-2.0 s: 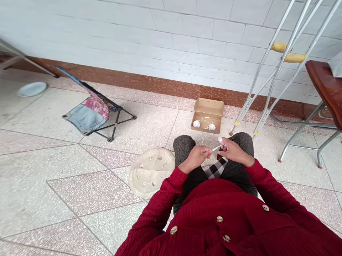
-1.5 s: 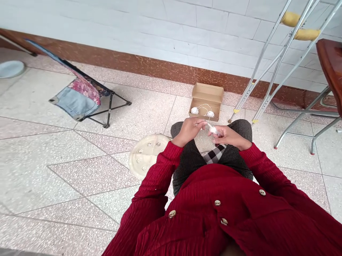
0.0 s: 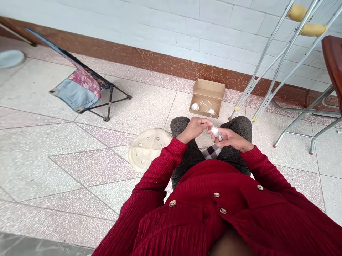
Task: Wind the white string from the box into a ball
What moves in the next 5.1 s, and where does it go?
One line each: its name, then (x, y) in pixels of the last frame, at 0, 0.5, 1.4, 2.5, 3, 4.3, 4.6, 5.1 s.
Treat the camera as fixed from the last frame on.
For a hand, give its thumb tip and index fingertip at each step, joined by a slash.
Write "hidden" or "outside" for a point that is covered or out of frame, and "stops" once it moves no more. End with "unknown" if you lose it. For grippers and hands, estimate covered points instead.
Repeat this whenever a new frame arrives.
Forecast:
white string ball: (215, 131) (214, 134) (217, 123) (220, 131) (218, 122) (215, 128) (214, 129) (214, 132)
left hand: (213, 123)/(209, 130) (211, 126)/(208, 132) (217, 127)/(217, 133) (218, 132)/(220, 130) (217, 123)/(217, 123) (209, 126)/(212, 129) (213, 124)/(215, 129) (210, 134)/(209, 139)
right hand: (217, 147)/(207, 134) (216, 150)/(208, 139) (219, 138)/(211, 126) (218, 137)/(218, 137) (219, 124)/(220, 120) (214, 129)/(214, 128) (218, 130)/(217, 128) (213, 133)/(215, 132)

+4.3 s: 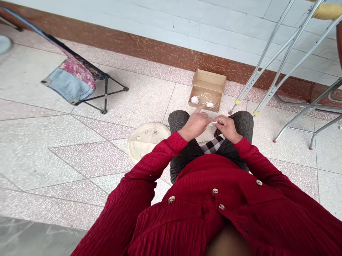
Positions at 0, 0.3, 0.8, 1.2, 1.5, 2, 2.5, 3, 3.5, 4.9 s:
white string ball: (214, 123) (214, 124) (213, 127) (220, 116) (211, 139) (211, 137) (213, 132) (217, 128) (224, 118) (212, 126)
left hand: (209, 121)/(211, 124) (213, 119)/(214, 124) (209, 129)/(208, 134) (217, 133)/(214, 140) (208, 126)/(207, 131) (210, 128)/(208, 135) (210, 128)/(208, 134) (213, 130)/(210, 137) (216, 135)/(212, 143) (210, 120)/(209, 126)
right hand: (213, 124)/(213, 123) (217, 125)/(217, 123) (212, 128)/(214, 127) (220, 120)/(223, 118) (213, 140)/(214, 136) (212, 139)/(214, 135) (210, 134)/(214, 131) (216, 129)/(219, 127) (223, 120)/(227, 119) (213, 130)/(215, 127)

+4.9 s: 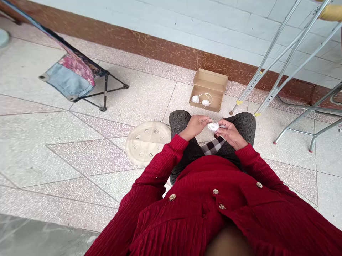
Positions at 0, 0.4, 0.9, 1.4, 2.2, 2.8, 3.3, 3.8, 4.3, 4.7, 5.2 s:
white string ball: (213, 127) (212, 128) (219, 120) (214, 131) (226, 117) (224, 120) (222, 118) (223, 121) (216, 131) (213, 134) (219, 124)
left hand: (211, 120)/(210, 126) (211, 126)/(212, 130) (212, 134)/(210, 140) (213, 125)/(211, 131) (219, 138)/(215, 145) (220, 143)/(214, 149) (219, 139)/(214, 146) (218, 136)/(213, 144) (214, 128)/(212, 136) (213, 129)/(210, 135) (214, 134)/(210, 142)
right hand: (215, 130)/(217, 127) (213, 132)/(212, 125) (218, 124)/(220, 119) (215, 137)/(216, 131) (226, 123)/(228, 118) (224, 125)/(226, 122) (223, 123)/(226, 120) (223, 126)/(226, 121) (217, 137)/(218, 131) (216, 136)/(215, 133) (218, 129)/(219, 121)

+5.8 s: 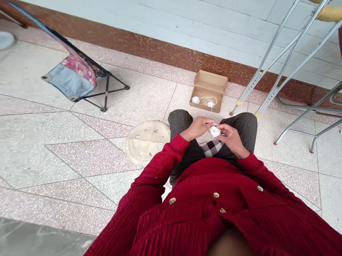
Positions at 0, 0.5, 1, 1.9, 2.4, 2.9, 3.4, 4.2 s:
white string ball: (215, 132) (212, 134) (222, 120) (225, 118) (220, 131) (213, 142) (215, 135) (213, 141)
left hand: (215, 124)/(213, 130) (212, 127)/(209, 133) (217, 133)/(214, 141) (220, 141)/(214, 148) (216, 131)/(212, 139) (213, 130)/(208, 137) (212, 134)/(210, 139) (214, 138)/(212, 143)
right hand: (215, 138)/(216, 131) (213, 137)/(215, 132) (221, 124)/(221, 120) (223, 122)/(227, 119) (219, 136)/(220, 131) (215, 147)/(214, 139) (217, 138)/(216, 133) (214, 141)/(215, 137)

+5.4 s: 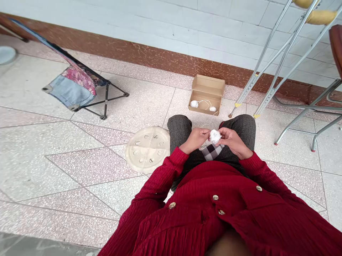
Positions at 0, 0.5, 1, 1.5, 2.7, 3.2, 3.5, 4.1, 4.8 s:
white string ball: (215, 136) (217, 127) (214, 136) (215, 128) (217, 128) (214, 142) (222, 124) (222, 131) (221, 134)
left hand: (212, 133)/(210, 140) (212, 145)/(208, 151) (212, 130)/(210, 136) (212, 137)/(211, 143) (215, 147)/(212, 153) (211, 133)/(206, 140) (217, 142)/(213, 150) (215, 135)/(212, 143) (215, 135)/(211, 143)
right hand: (215, 144)/(217, 136) (217, 131)/(218, 124) (212, 143)/(214, 136) (215, 130)/(218, 124) (216, 133)/(219, 125) (215, 146)/(213, 136) (222, 127)/(223, 120) (222, 135)/(221, 127) (222, 138)/(221, 130)

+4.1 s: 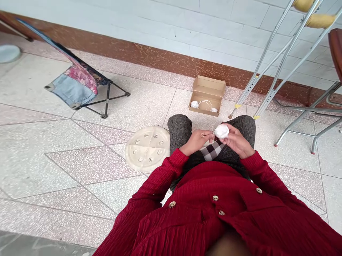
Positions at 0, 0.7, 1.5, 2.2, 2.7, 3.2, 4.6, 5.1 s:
white string ball: (222, 132) (221, 134) (221, 136) (220, 141) (214, 138) (220, 131) (214, 150) (223, 122)
left hand: (215, 135)/(211, 143) (215, 135)/(211, 143) (215, 136)/(212, 144) (213, 135)/(211, 142) (211, 138)/(208, 144) (214, 142)/(209, 150) (212, 139)/(206, 146) (212, 144)/(207, 152)
right hand: (222, 135)/(220, 127) (221, 138)/(221, 130) (221, 140)/(220, 129) (221, 145)/(217, 137) (214, 142)/(213, 134) (221, 133)/(220, 130) (217, 154)/(213, 147) (224, 123)/(225, 117)

